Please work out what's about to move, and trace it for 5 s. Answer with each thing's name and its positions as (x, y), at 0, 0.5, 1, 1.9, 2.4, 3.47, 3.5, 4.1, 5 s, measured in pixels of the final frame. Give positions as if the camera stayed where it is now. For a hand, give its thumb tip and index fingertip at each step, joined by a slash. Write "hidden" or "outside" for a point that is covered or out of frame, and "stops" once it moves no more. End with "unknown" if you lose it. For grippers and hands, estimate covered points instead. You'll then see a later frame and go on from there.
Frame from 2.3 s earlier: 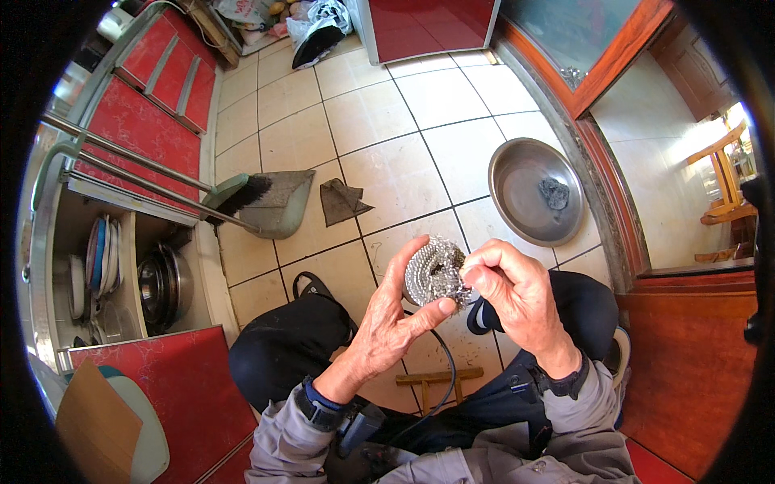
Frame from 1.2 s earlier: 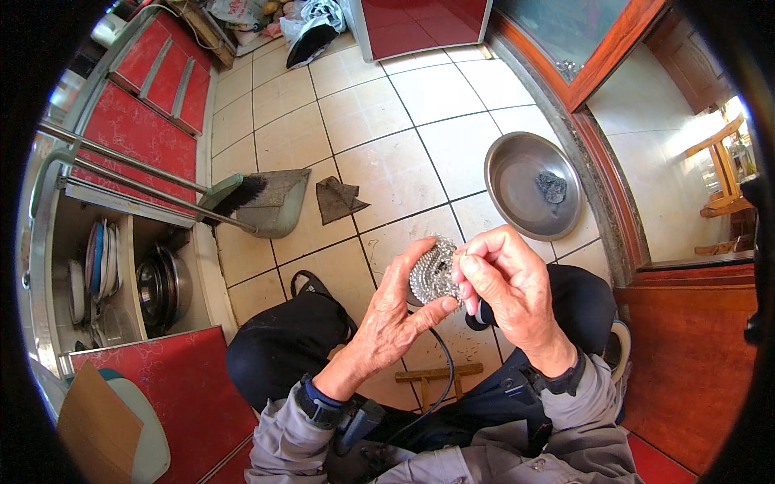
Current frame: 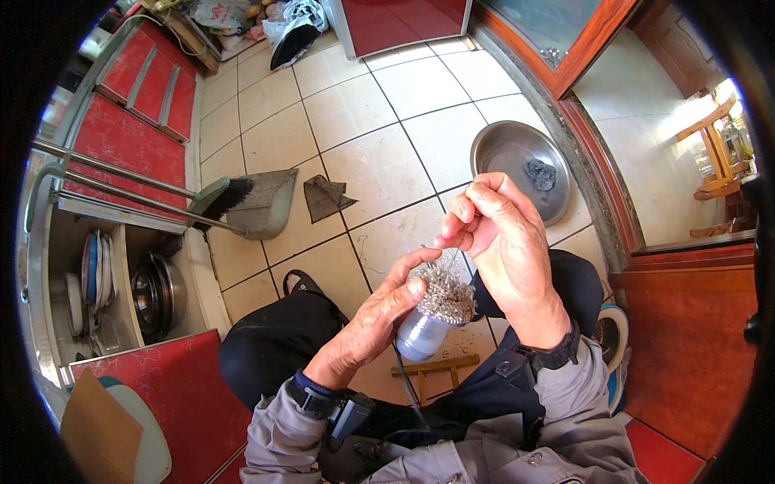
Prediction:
steel wool scrubber with plastic handle: (435, 309) (434, 322) (436, 334) (427, 300) (427, 273) (427, 263) (425, 263) (432, 277) (428, 280)
left hand: (421, 281)/(439, 259) (451, 335)/(455, 298) (445, 363)/(457, 317) (437, 345)/(419, 243) (428, 304)/(412, 240) (439, 296)/(412, 243) (443, 298)/(415, 244) (436, 293)/(427, 248) (426, 286)/(429, 257)
right hand: (484, 183)/(473, 187) (463, 207)/(460, 209) (465, 212)/(465, 212) (463, 212)/(457, 213) (468, 207)/(460, 208) (464, 215)/(460, 215) (461, 217)/(459, 217) (464, 213)/(462, 208) (476, 207)/(465, 201)

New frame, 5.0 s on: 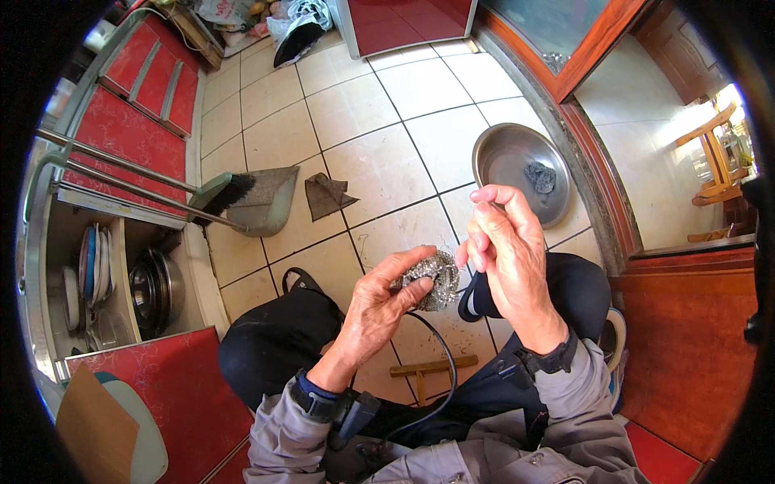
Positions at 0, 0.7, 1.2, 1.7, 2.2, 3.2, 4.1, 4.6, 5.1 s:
steel wool scrubber with plastic handle: (432, 278) (408, 264) (417, 265) (438, 288) (434, 286) (417, 266) (395, 260) (393, 261) (386, 256)
left hand: (430, 284)/(433, 255) (406, 267)/(401, 235) (421, 274)/(411, 235) (433, 291)/(425, 241) (426, 295)/(423, 243) (422, 293)/(406, 236) (427, 277)/(384, 235) (426, 277)/(386, 231) (400, 273)/(381, 220)
right hand: (483, 206)/(472, 200) (444, 276)/(448, 266) (471, 240)/(465, 258) (468, 213)/(471, 231) (461, 218)/(464, 237) (453, 233)/(449, 242) (440, 234)/(436, 244) (433, 244)/(434, 250) (433, 261)/(427, 266)

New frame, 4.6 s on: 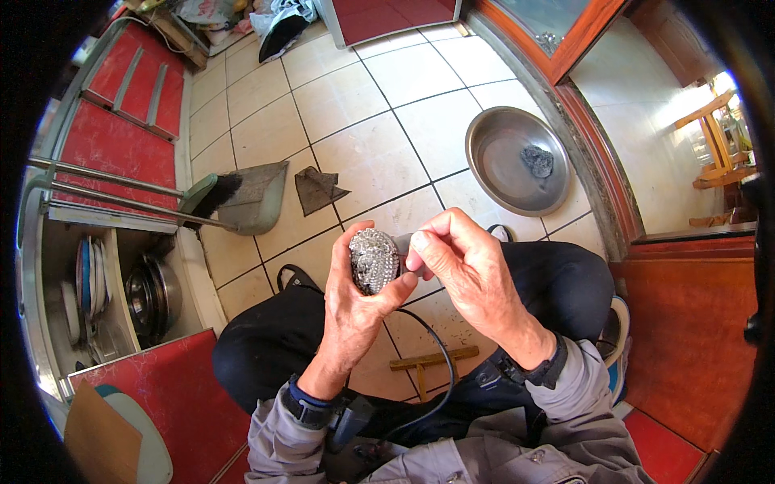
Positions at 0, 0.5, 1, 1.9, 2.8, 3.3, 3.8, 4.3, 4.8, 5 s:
steel wool scrubber with plastic handle: (380, 259) (371, 255) (376, 256) (394, 284) (395, 278) (394, 266) (393, 263) (397, 267) (389, 270) (387, 266)
left hand: (415, 275)/(371, 227) (385, 274)/(365, 216) (365, 264)/(373, 219) (348, 262)/(404, 245) (360, 270)/(409, 240) (368, 270)/(408, 237) (373, 270)/(406, 237) (373, 273)/(412, 239) (363, 266)/(401, 231) (367, 266)/(396, 234)
right hand: (419, 241)/(422, 247) (419, 260)/(413, 265) (405, 298)/(411, 289) (424, 310)/(424, 305) (414, 324)/(419, 322) (402, 332)/(405, 327) (401, 333)/(406, 328) (405, 337)/(411, 331) (411, 327)/(416, 322) (409, 326)/(412, 323)

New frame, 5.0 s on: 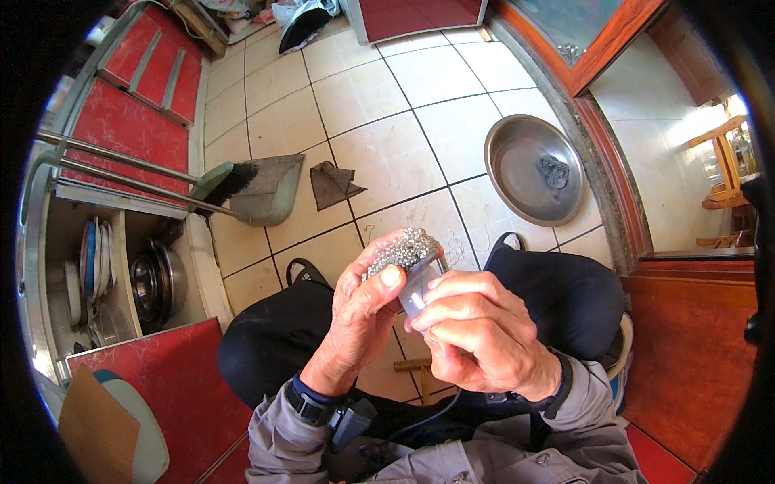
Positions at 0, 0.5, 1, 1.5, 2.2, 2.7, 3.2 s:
steel wool scrubber with plastic handle: (412, 269) (400, 264) (391, 258) (381, 257) (388, 260) (421, 256) (424, 270)
left hand: (394, 267)/(419, 236) (406, 270)/(412, 235) (402, 260)/(401, 232) (404, 266)/(392, 229) (418, 266)/(376, 220) (432, 295)/(377, 213) (432, 288)/(398, 229)
right hand: (430, 329)/(436, 327) (426, 320)/(432, 320) (424, 317)/(427, 319) (400, 337)/(405, 331) (425, 288)/(428, 241) (445, 264)/(434, 225) (457, 261)/(450, 227)

